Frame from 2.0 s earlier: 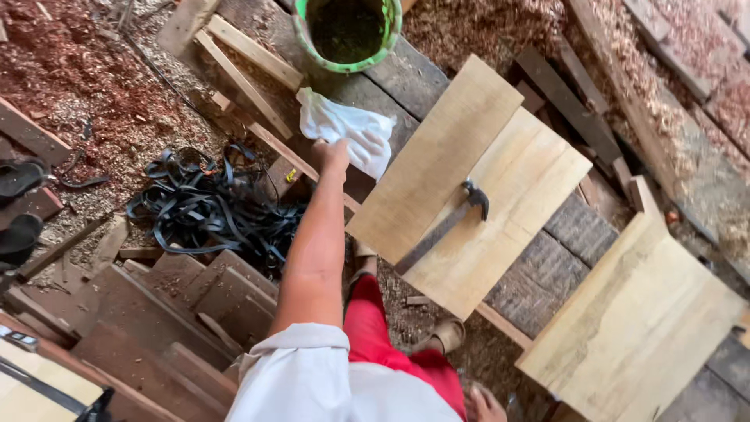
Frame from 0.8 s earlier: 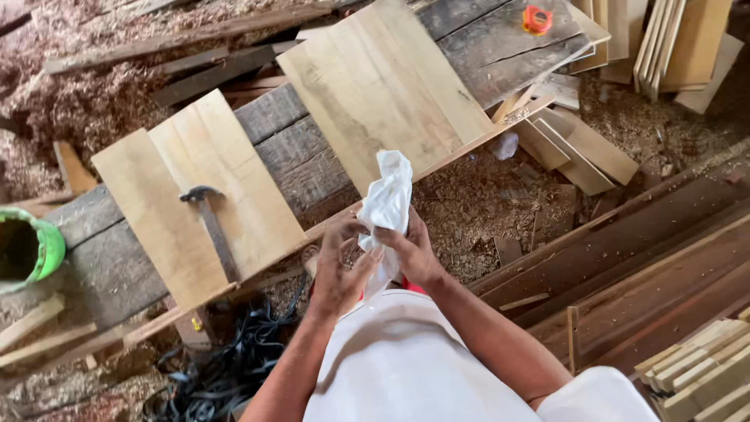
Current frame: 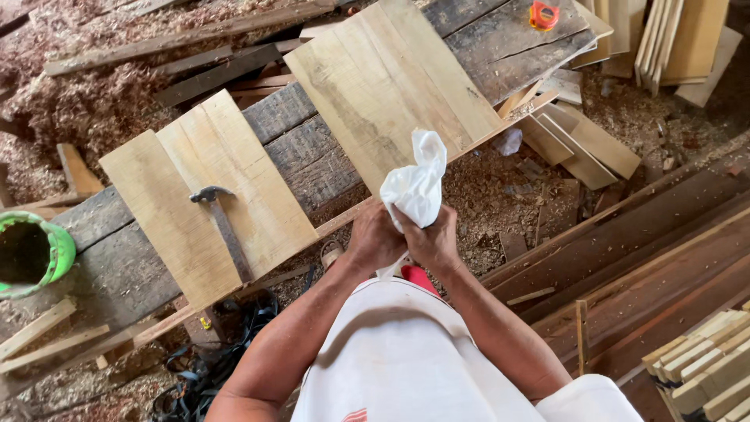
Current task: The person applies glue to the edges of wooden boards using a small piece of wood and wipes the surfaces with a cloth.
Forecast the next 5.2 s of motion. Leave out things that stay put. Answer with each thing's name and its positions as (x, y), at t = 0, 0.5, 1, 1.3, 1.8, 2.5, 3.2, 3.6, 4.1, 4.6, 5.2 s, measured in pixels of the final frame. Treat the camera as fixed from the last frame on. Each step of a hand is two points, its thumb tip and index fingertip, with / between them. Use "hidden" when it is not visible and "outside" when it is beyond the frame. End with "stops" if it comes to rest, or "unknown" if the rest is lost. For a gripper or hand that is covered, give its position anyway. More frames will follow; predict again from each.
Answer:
white plastic glue bag: (416, 188) (407, 199) (441, 196) (449, 194) (426, 222) (342, 236) (285, 229) (295, 238) (335, 255) (300, 257) (295, 180)
claw hammer: (225, 227) (225, 227) (225, 227) (225, 227) (225, 227) (230, 221) (145, 267) (136, 265) stops
left hand: (414, 233)/(404, 224) (423, 243)/(406, 194) (432, 234)/(425, 213) (434, 252)/(422, 213) (426, 247)/(419, 242) (245, 252)/(223, 255) (158, 282)/(146, 289) (219, 246)/(213, 204) (290, 267)/(293, 234) (244, 269)/(257, 242) (171, 264)/(189, 247)
right hand: (394, 210)/(404, 204) (402, 229)/(416, 223) (428, 241)/(413, 229) (436, 219)/(426, 226) (427, 271)/(412, 257) (314, 225)/(318, 233) (257, 222)/(268, 236) (265, 237)/(280, 242) (310, 264)/(315, 260) (273, 266)/(285, 255) (280, 209)/(282, 186)

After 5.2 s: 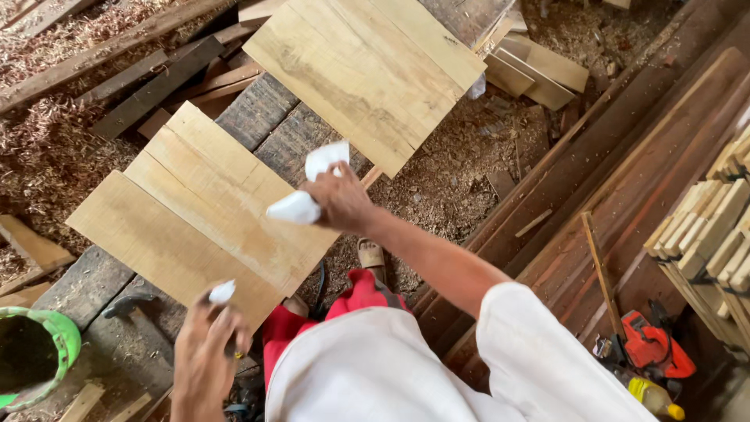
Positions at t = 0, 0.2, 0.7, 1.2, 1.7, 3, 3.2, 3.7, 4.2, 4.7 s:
white plastic glue bag: (311, 184) (327, 117) (325, 127) stops
wide tan wooden board: (173, 252) (173, 252) (180, 258) (140, 271) (156, 334) (146, 322) (141, 322) (127, 320) (130, 321) (148, 321)
left hand: (237, 312)/(240, 288) (207, 395)/(205, 376) (118, 415)/(132, 389) unknown
right hand: (309, 219)/(303, 194) (320, 166)/(318, 153) (276, 321)/(278, 314) (239, 321)/(244, 304) (279, 352)/(272, 335) (293, 342)/(295, 323) (290, 343)/(294, 322) (280, 345)/(284, 323) (278, 347)/(275, 330) (276, 351)/(275, 336)

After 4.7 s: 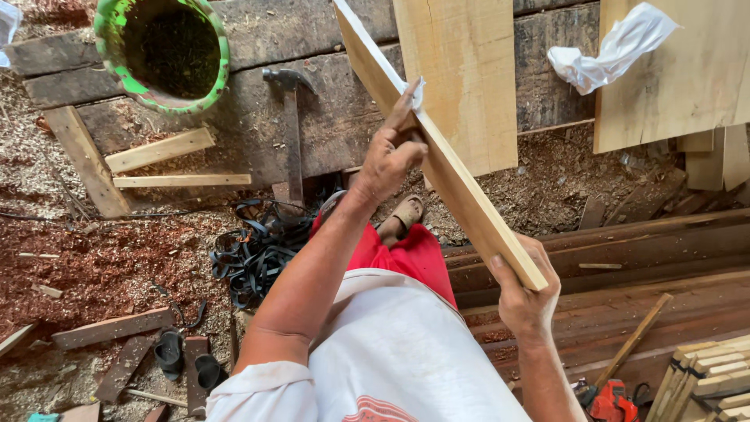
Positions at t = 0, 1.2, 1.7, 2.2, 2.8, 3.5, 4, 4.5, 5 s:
white plastic glue bag: (612, 52) (612, 52) (612, 52) (612, 52) (612, 52) (612, 52) (612, 52) (612, 52) (636, 31)
wide tan wooden board: (436, 147) (434, 164) (447, 168) (449, 171) (441, 172) (354, 66) (354, 55) (367, 78) (367, 78)
left hand: (419, 150)/(418, 85) (451, 212)/(467, 171) (472, 255)/(481, 212) (465, 244)/(492, 211) (390, 186)/(371, 158) (332, 76)/(303, 65) (331, 76)/(307, 72) (382, 88)/(361, 61) (564, 76)/(547, 55)
right hand: (499, 256)/(503, 242) (488, 257)/(494, 244) (489, 260)/(494, 250) (490, 257)/(494, 253) (482, 248)/(493, 240) (389, 172)/(389, 169) (396, 171)/(396, 174) (522, 108)/(554, 83) (574, 72)/(590, 47)

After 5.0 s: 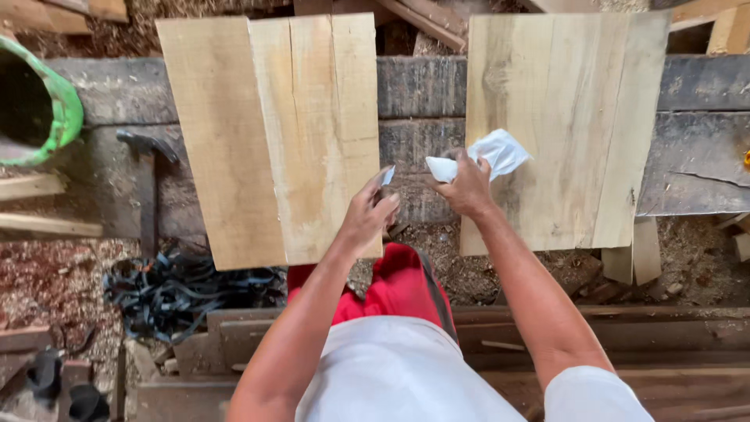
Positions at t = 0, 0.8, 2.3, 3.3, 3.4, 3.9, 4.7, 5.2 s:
white plastic glue bag: (483, 158) (484, 160) (467, 170) stops
narrow pale wooden strip: (360, 132) (360, 132) (392, 196) (393, 294) (402, 290) (396, 294) stops
left hand: (393, 197)/(388, 171) (432, 187)/(431, 163) (240, 250)/(242, 223) (313, 210)/(294, 169) (317, 214)/(302, 182) (287, 170)/(294, 149) (335, 263)/(341, 237) (325, 274)/(335, 252)
right hand: (433, 182)/(450, 162) (435, 187)/(440, 180) (394, 326)/(396, 296) (445, 409)/(464, 394) (450, 401)/(464, 373) (447, 409)/(461, 378) (450, 403)/(467, 372) (444, 404)/(459, 376)

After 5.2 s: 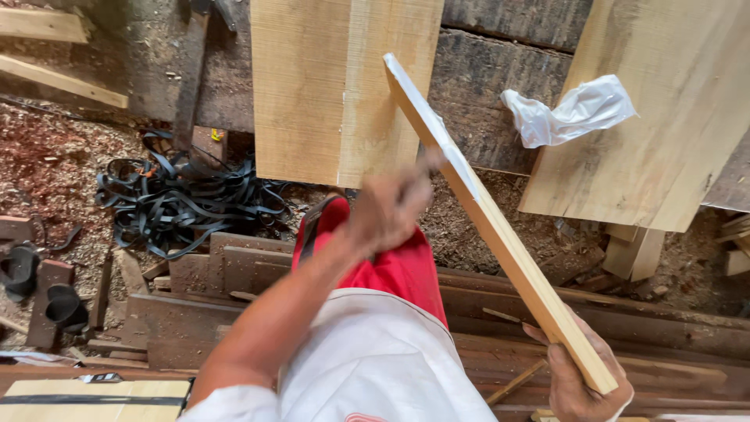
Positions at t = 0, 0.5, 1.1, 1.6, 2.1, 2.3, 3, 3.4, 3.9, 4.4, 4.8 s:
narrow pale wooden strip: (495, 223) (490, 219) (483, 236) (488, 253) (489, 256) (488, 257) (492, 260) (485, 250) (495, 245) (401, 64) (393, 58)
left hand: (426, 189)/(446, 164) (374, 67)/(390, 39) (434, 153)/(441, 159) (426, 192)/(449, 151) (476, 283)/(499, 254) (472, 279)/(484, 231) (459, 261)/(492, 225) (484, 324)/(530, 307) (429, 218)/(452, 189) (326, 153)/(337, 120) (388, 171)/(393, 147)
right hand: (552, 346)/(565, 320) (551, 352)/(569, 318) (527, 353)/(539, 319) (522, 356)/(524, 330) (518, 357)/(519, 333) (515, 356)/(526, 326) (519, 353)/(527, 328) (509, 347)/(523, 325) (515, 350)/(535, 319) (421, 228)/(410, 191) (474, 145)/(502, 113)

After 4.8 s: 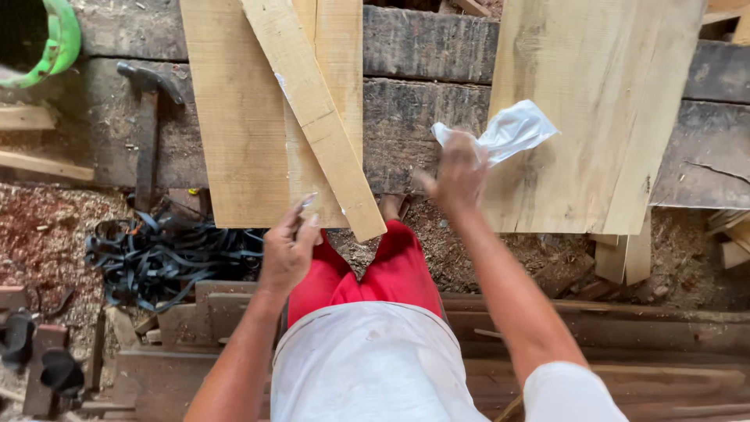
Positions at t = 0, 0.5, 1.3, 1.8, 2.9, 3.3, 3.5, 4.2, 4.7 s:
white plastic glue bag: (502, 135) (511, 127) (508, 128) (485, 142) stops
narrow pale wooden strip: (312, 108) (312, 108) (312, 108) (319, 133) (324, 163) (337, 155) (343, 154) (401, 116) (377, 116)
left hand: (315, 217)/(317, 194) (449, 160)/(440, 128) (446, 170)/(446, 146) (309, 243)/(303, 217) (333, 237)/(359, 211) (336, 244)/(356, 203) (337, 290)/(367, 250) (260, 307)/(266, 274) (250, 302)/(254, 276)
right hand: (408, 178)/(425, 148) (452, 155)/(460, 142) (447, 160)/(455, 155) (355, 219)/(369, 208) (379, 241)/(370, 284) (383, 241)/(354, 237) (383, 239)/(362, 237) (408, 209)/(420, 185) (381, 207)/(397, 181)

